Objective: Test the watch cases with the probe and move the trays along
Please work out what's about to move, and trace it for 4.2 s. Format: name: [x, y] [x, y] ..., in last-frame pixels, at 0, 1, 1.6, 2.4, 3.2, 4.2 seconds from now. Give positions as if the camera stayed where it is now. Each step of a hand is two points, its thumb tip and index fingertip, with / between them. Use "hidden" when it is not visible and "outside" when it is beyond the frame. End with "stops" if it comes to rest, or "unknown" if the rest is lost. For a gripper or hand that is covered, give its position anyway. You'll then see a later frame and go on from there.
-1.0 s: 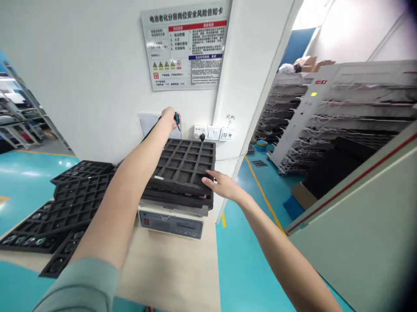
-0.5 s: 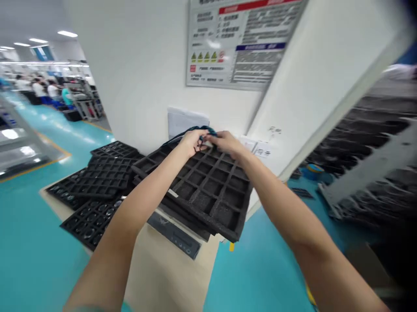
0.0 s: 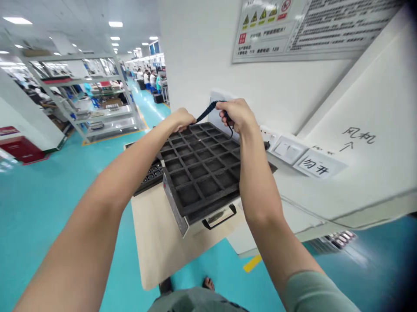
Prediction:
blue and black elastic strap: [210, 107] [220, 152] [226, 152] [219, 145] [234, 152] [229, 152]
left hand: [200, 123]/[194, 123] [228, 163]/[214, 152] [234, 166]/[221, 155] [226, 201]/[220, 169] [211, 200]/[225, 185] [114, 280]/[111, 290]
right hand: [217, 106]/[221, 109] [248, 202]/[245, 204] [243, 207]/[239, 207] [208, 141]/[211, 147] [234, 218]/[232, 228] [163, 206]/[170, 197]

